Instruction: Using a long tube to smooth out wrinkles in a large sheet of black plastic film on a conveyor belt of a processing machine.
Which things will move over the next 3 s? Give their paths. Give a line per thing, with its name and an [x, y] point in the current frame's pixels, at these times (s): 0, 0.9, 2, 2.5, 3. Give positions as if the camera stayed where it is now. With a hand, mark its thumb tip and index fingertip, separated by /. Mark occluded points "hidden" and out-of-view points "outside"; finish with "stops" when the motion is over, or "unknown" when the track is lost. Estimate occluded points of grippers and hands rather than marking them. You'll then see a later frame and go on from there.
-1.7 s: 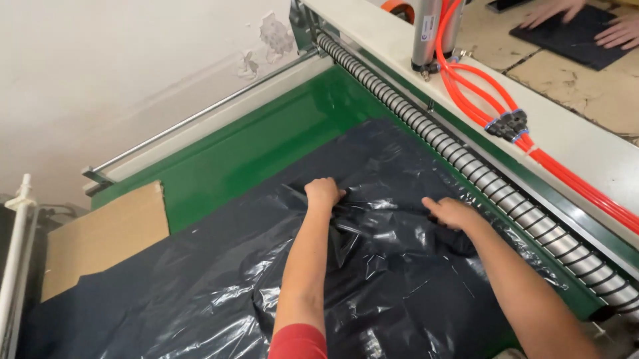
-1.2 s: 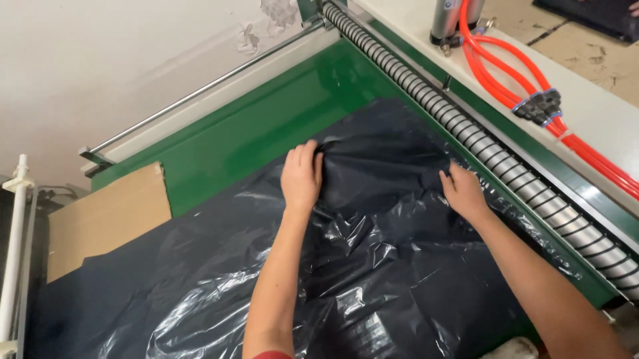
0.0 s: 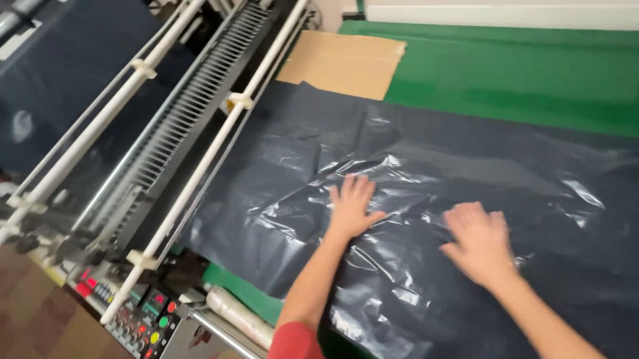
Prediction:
long white wrapped tube: [242, 317] [242, 317] outside outside [219, 357]
black plastic film sheets: [419, 214] [415, 231] [402, 291] stops
left hand: [384, 214]/[372, 184] [293, 215]/[271, 194] [322, 311]/[326, 291] outside/[348, 323] [304, 203]/[336, 205]
right hand: [446, 249]/[449, 218] [616, 320]/[600, 320] outside outside/[384, 347] outside/[376, 321]

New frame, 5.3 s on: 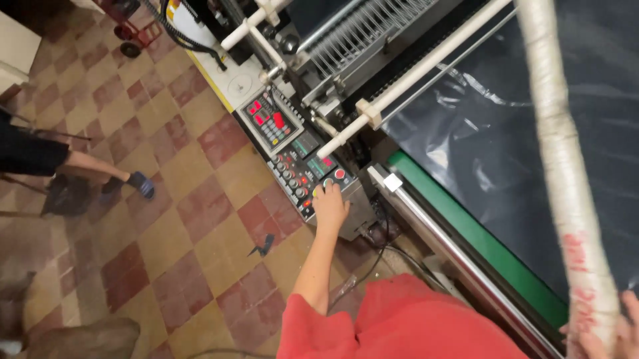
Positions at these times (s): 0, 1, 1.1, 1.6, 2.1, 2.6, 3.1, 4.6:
long white wrapped tube: [569, 199] outside outside outside [590, 279] [520, 240] [575, 274] [606, 278]
black plastic film sheets: [589, 150] outside outside outside outside stops
left hand: [349, 202]/[336, 189] [578, 188]/[590, 153] [585, 202]/[598, 168] [594, 193]/[607, 175] [526, 113]/[532, 99] [499, 101]/[508, 81] [530, 113]/[531, 91] [575, 151]/[578, 142]
right hand: [578, 331]/[626, 292] outside outside outside outside/[620, 334] [526, 324]/[540, 288] [581, 334]/[590, 300] [606, 329]/[624, 296]

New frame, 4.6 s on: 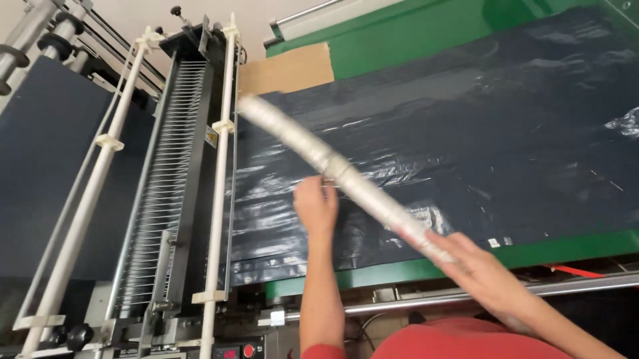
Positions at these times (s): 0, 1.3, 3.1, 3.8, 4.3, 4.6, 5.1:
long white wrapped tube: [414, 234] [624, 207] hidden [398, 238] [475, 215] outside [635, 221]
black plastic film sheets: [439, 155] [444, 158] [487, 155] [487, 155] hidden hidden hidden
black plastic film sheets: hidden hidden hidden hidden [358, 163] [433, 161] [435, 169]
left hand: [331, 190]/[328, 184] [393, 238]/[395, 223] [348, 197]/[345, 194] [307, 192]/[302, 187] [326, 196]/[313, 185] [361, 212]/[345, 191] [412, 256]/[402, 220]
right hand: [446, 260]/[430, 232] [624, 228]/outside unknown

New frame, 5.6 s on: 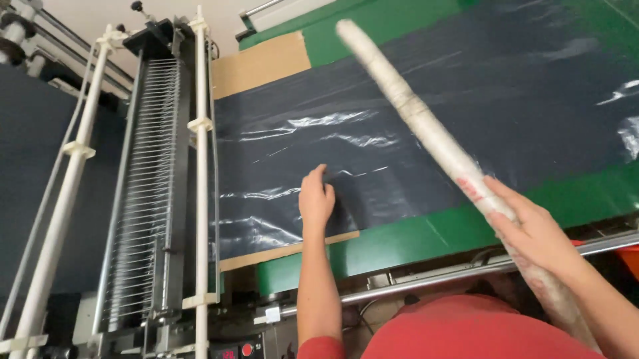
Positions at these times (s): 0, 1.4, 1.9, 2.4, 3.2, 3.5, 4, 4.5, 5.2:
long white wrapped tube: [477, 191] hidden hidden hidden [584, 169] [586, 153] [375, 230] [419, 197] [605, 172]
black plastic film sheets: [419, 135] [369, 139] [325, 170] [323, 174] [410, 135] [414, 131] [401, 125] [413, 125] [412, 130]
left hand: [327, 188]/[325, 167] [310, 191]/[293, 180] [332, 191]/[320, 180] [285, 176]/[271, 167] [325, 186]/[311, 171] [337, 190]/[324, 177] [260, 185]/[245, 172] [291, 178]/[275, 166] [333, 190]/[319, 175]

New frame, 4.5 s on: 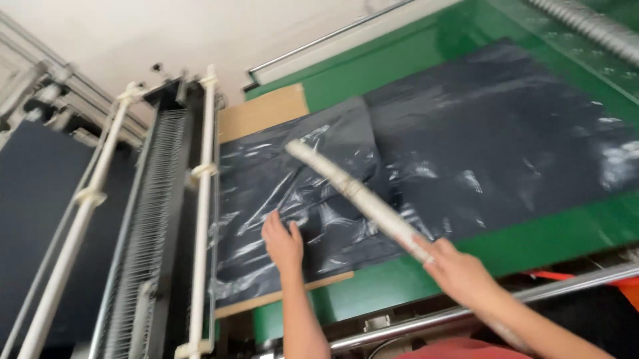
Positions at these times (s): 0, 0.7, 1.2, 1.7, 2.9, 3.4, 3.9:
long white wrapped tube: [411, 241] [584, 216] [419, 239] [396, 242] [390, 251] [420, 251] [596, 202]
black plastic film sheets: [399, 175] [400, 178] [412, 175] [398, 180] [402, 177] [403, 172] [402, 181]
left hand: [290, 224]/[274, 212] [331, 234]/[317, 220] [300, 228]/[292, 213] [281, 232]/[272, 217] [276, 228]/[264, 218] [292, 228]/[279, 217] [333, 231]/[322, 219]
right hand: [430, 265]/[418, 236] [585, 214]/[589, 192] [435, 258]/[426, 233] [411, 257]/[398, 231] [424, 280]/[408, 252] [438, 271]/[425, 241] [591, 190]/[599, 171]

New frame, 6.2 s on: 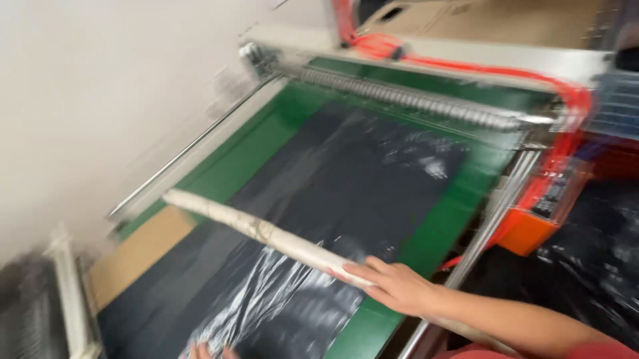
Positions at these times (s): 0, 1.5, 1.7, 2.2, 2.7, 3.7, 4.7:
long white wrapped tube: [339, 269] [372, 228] [335, 317] outside [438, 224] outside [436, 202]
black plastic film sheets: [300, 229] [289, 264] [289, 264] [289, 264] [294, 273] [296, 268] [307, 263]
left hand: [229, 326]/[204, 316] [222, 354]/[209, 343] outside outside [262, 343]/[241, 335] outside [264, 345]/[248, 338]
right hand: [367, 285]/[346, 265] [392, 246]/[379, 220] [369, 331]/[342, 310] outside/[321, 353] [437, 220]/[428, 203] outside [429, 195]/[424, 179]

